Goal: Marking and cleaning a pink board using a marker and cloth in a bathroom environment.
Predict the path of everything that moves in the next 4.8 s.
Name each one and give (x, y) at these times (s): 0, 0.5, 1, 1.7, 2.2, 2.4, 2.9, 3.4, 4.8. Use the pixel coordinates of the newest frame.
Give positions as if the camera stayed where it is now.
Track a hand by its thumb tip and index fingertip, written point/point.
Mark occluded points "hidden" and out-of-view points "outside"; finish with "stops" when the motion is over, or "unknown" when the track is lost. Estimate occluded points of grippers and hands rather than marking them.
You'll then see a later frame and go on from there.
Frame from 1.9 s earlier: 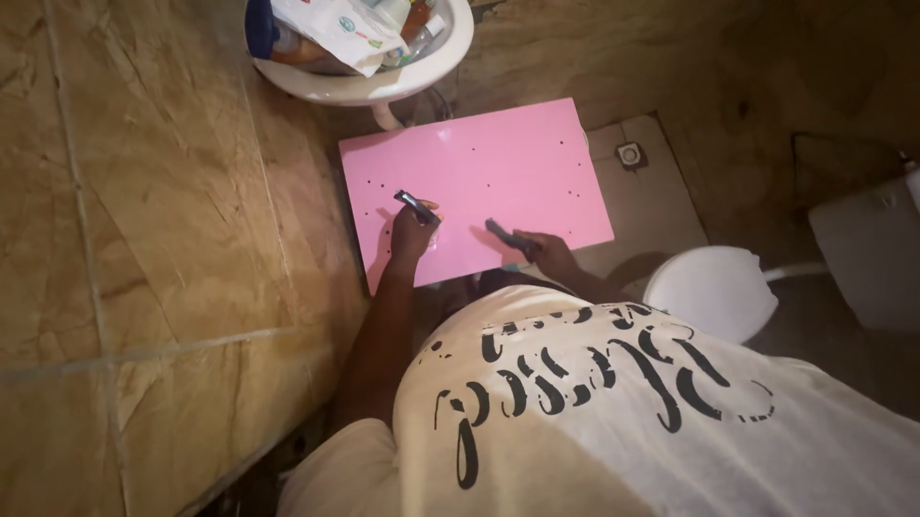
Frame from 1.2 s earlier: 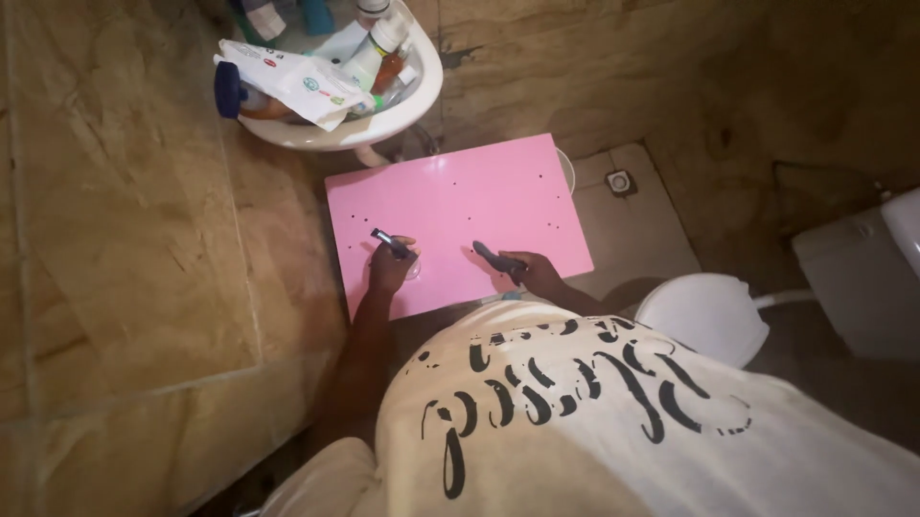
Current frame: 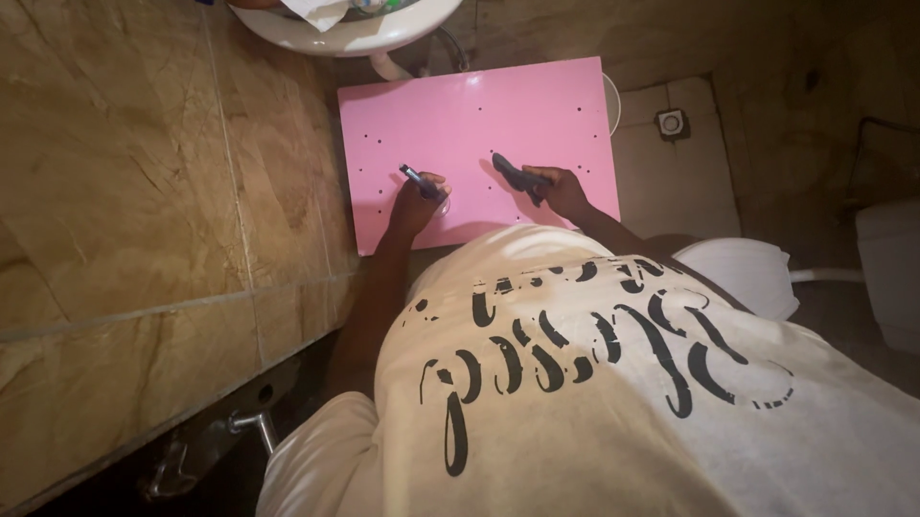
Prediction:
clear spray bottle with black trigger head: (428, 188) (424, 191) (414, 195) (411, 194) (413, 194) (410, 195) (403, 193) (417, 198) (438, 228)
green scouring cloth: (516, 175) (513, 184) (515, 199) (519, 207) (525, 199) (527, 196) (542, 206) (497, 215) (571, 187)
left hand: (449, 192)/(440, 184) (444, 196)/(436, 186) (428, 203)/(419, 182) (423, 203)/(416, 183) (418, 202)/(408, 194) (414, 201)/(406, 194) (404, 196)/(399, 185) (420, 202)/(416, 183) (430, 208)/(424, 195)
right hand: (534, 187)/(522, 169) (532, 196)/(521, 177) (533, 208)/(527, 181) (541, 214)/(531, 194) (559, 192)/(550, 194) (522, 204)/(520, 205) (554, 228)/(539, 221) (504, 227)/(497, 223) (572, 201)/(562, 200)

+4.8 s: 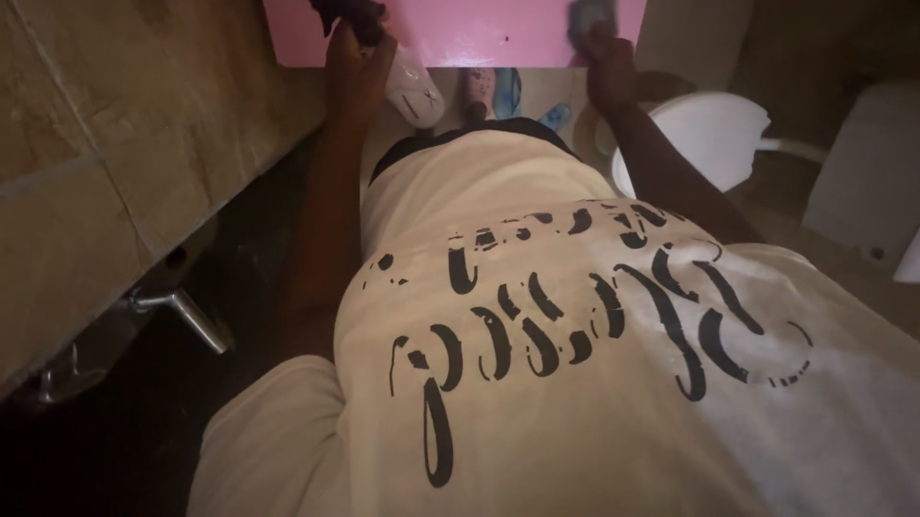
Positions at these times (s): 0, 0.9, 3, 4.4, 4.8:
clear spray bottle with black trigger head: (400, 75) (401, 102) (408, 82) (424, 77) (423, 56)
green scouring cloth: (591, 20) (589, 39) hidden hidden (518, 56)
left hand: (389, 40)/(379, 14) (395, 30)/(384, 24) (395, 17)/(377, 30) (427, 26)/(407, 23) (433, 17)/(412, 14)
right hand: (587, 44)/(574, 40) (590, 68)/(578, 41) unknown

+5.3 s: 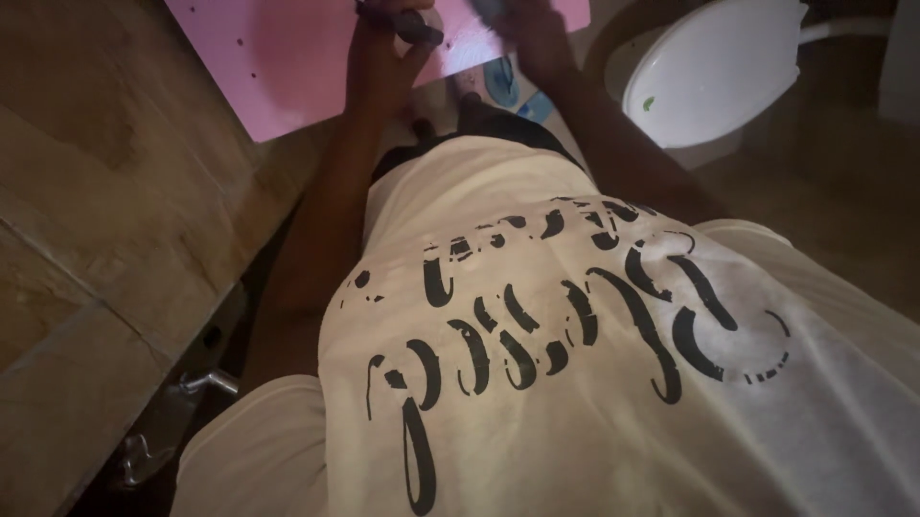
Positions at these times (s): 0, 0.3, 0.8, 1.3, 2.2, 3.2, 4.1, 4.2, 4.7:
green scouring cloth: (492, 9) (558, 20) (490, 33) (552, 4) outside outside (524, 7) (512, 26) outside
right hand: (510, 40)/(494, 29) (560, 37)/(547, 21) (501, 64)/(487, 54) (570, 46)/(543, 24) (570, 26)/(561, 20) (551, 34)/(527, 26) (550, 38)/(523, 34) (556, 54)/(515, 53) outside

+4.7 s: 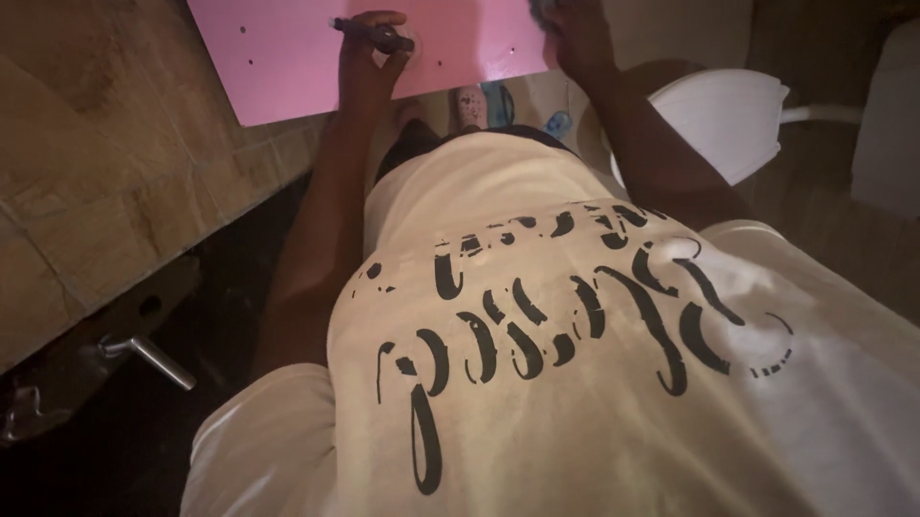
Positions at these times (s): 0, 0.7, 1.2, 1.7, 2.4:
green scouring cloth: (543, 10) (512, 38) (507, 16) (512, 47) (473, 36)
left hand: (407, 53)/(399, 22) (407, 47)/(397, 16) (405, 40)/(394, 11) stops
right hand: (544, 25)/(532, 21) (544, 63)/(511, 60) (505, 45)/(493, 40) (545, 75)/(510, 71) (493, 69)/(473, 60)

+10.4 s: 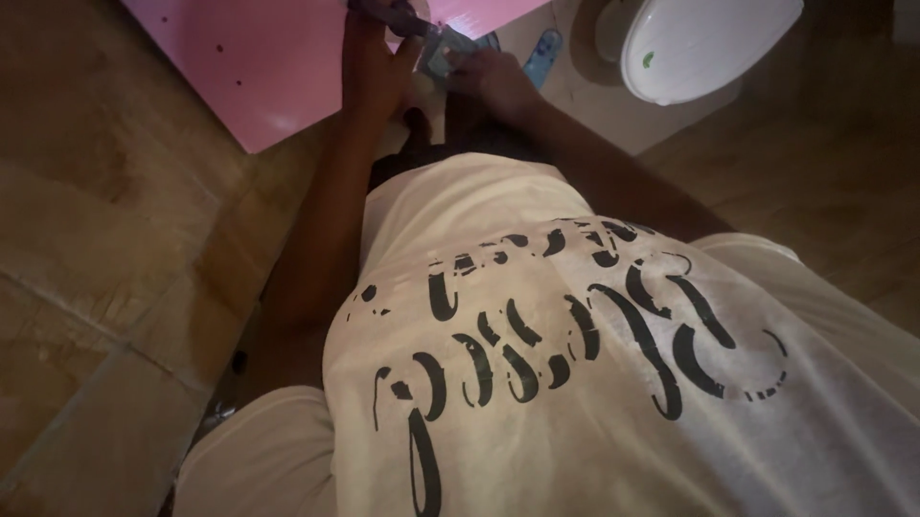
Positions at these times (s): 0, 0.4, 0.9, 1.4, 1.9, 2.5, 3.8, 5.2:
clear spray bottle with black trigger head: (405, 22) (399, 25) (404, 33) (405, 33) (408, 32) (405, 6) outside (398, 3)
green scouring cloth: (444, 55) (539, 8) (453, 50) outside (511, 5) outside outside (517, 2)
left hand: (418, 37)/(405, 8) (419, 37)/(410, 19) (418, 42)/(427, 14) (422, 45)/(426, 16) (432, 52)/(428, 15) (429, 23)/outside (429, 1)/outside (414, 14)/outside
right hand: (461, 88)/(448, 62) (546, 27)/(532, 4) (462, 77)/(450, 63) outside (526, 32)/(505, 21) outside outside (534, 33)/(512, 22)

